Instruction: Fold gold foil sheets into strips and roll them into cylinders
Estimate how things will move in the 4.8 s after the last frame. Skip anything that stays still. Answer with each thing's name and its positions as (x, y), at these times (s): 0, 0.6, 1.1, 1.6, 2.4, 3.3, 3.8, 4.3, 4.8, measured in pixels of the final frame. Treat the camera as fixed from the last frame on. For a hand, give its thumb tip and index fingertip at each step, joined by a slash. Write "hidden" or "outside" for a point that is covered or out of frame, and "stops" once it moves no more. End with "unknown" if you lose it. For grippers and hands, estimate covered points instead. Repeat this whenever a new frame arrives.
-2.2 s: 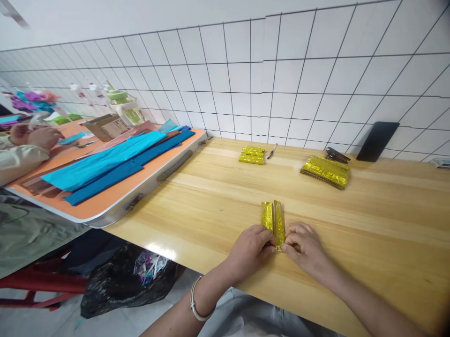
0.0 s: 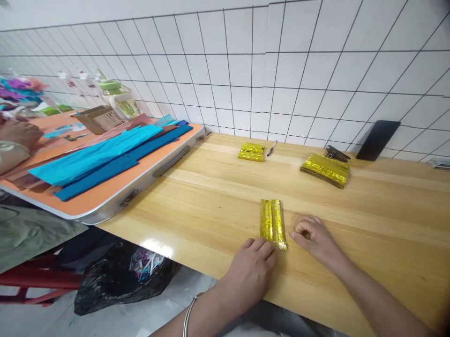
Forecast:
left hand: (272, 266)/(277, 262) (273, 269)/(279, 261) (279, 279)/(281, 268) (271, 289)/(278, 261) (270, 284)/(273, 253) (272, 279)/(269, 251) (269, 280)/(269, 254) (269, 276)/(268, 249) (274, 254)/(266, 254)
right hand: (291, 234)/(299, 240) (288, 243)/(294, 242) (281, 279)/(275, 251) (283, 280)/(277, 251) (282, 274)/(278, 251) (288, 271)/(281, 251) (291, 271)/(284, 251) (287, 271)/(285, 254) (287, 276)/(282, 262)

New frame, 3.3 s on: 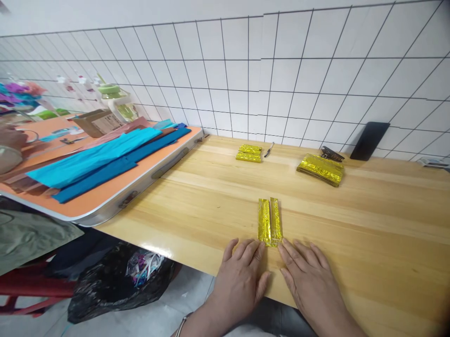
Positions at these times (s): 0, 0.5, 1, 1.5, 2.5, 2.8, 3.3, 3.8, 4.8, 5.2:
left hand: (270, 274)/(267, 247) (268, 274)/(267, 250) (267, 270)/(266, 245) (272, 250)/(264, 250) (258, 217)/(265, 212) (257, 236)/(266, 207) (257, 238)/(266, 208) (253, 250)/(254, 216) (254, 228)/(259, 210) (254, 232)/(258, 209)
right hand: (285, 266)/(279, 247) (288, 265)/(282, 247) (284, 266)/(283, 250) (285, 269)/(279, 257) (295, 280)/(284, 254) (298, 263)/(286, 255) (269, 214)/(259, 201) (269, 215)/(259, 202) (279, 212)/(264, 205) (278, 214)/(264, 205)

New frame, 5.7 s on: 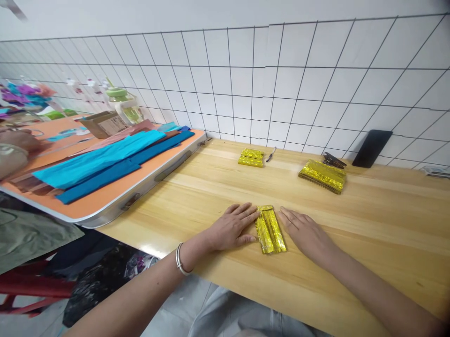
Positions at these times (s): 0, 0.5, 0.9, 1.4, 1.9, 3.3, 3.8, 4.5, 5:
left hand: (256, 241)/(262, 213) (257, 239)/(265, 214) (256, 239)/(264, 215) (260, 248)/(268, 241) (261, 252)/(265, 250) (260, 244)/(259, 247) (260, 244)/(256, 248) (259, 245)/(255, 246) (263, 249)/(268, 252)
right hand: (295, 227)/(278, 214) (287, 237)/(274, 231) (285, 240)/(275, 237) (284, 239)/(275, 237) (287, 247)/(279, 247) (283, 243)/(284, 249) (282, 243)/(284, 248) (281, 243)/(286, 249) (282, 243)/(288, 249)

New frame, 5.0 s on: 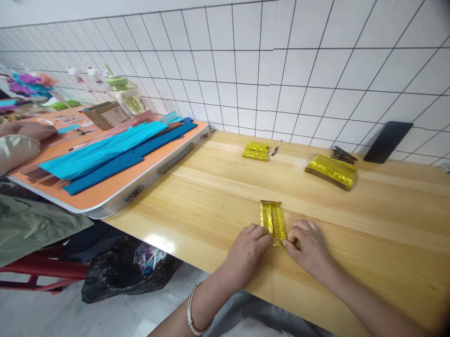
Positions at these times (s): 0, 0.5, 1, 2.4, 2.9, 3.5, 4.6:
folded gold foil sheet: (273, 223) (273, 223) (273, 224) (271, 223) (272, 222) (272, 222) (263, 224)
left hand: (268, 246)/(273, 250) (272, 259)/(277, 257) (274, 267)/(278, 262) (271, 273)/(277, 249) (269, 277)/(275, 252) (265, 271)/(273, 249) (305, 281)/(299, 246)
right hand: (287, 241)/(294, 247) (288, 241)/(292, 240) (294, 245)/(288, 236) (277, 270)/(272, 244) (284, 266)/(278, 245) (296, 262)/(289, 246) (292, 227)/(287, 216)

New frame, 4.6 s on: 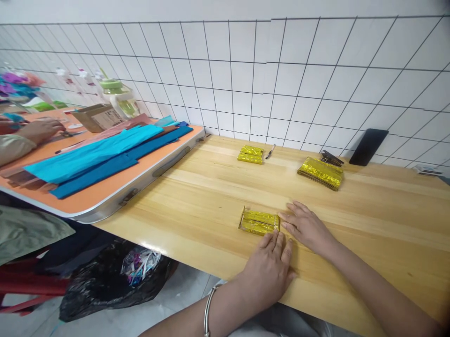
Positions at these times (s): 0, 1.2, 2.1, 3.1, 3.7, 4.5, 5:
folded gold foil sheet: (259, 222) (263, 221) (267, 214) stops
left hand: (298, 272)/(293, 241) (241, 235)/(248, 225) (250, 241)/(258, 215) (250, 219)/(252, 220) (251, 219)/(256, 217) stops
right hand: (286, 224)/(281, 215) (285, 242)/(275, 232) (291, 231)/(281, 223) (291, 229)/(285, 224) (292, 228)/(277, 220) (291, 226)/(283, 219) (291, 224)/(285, 223)

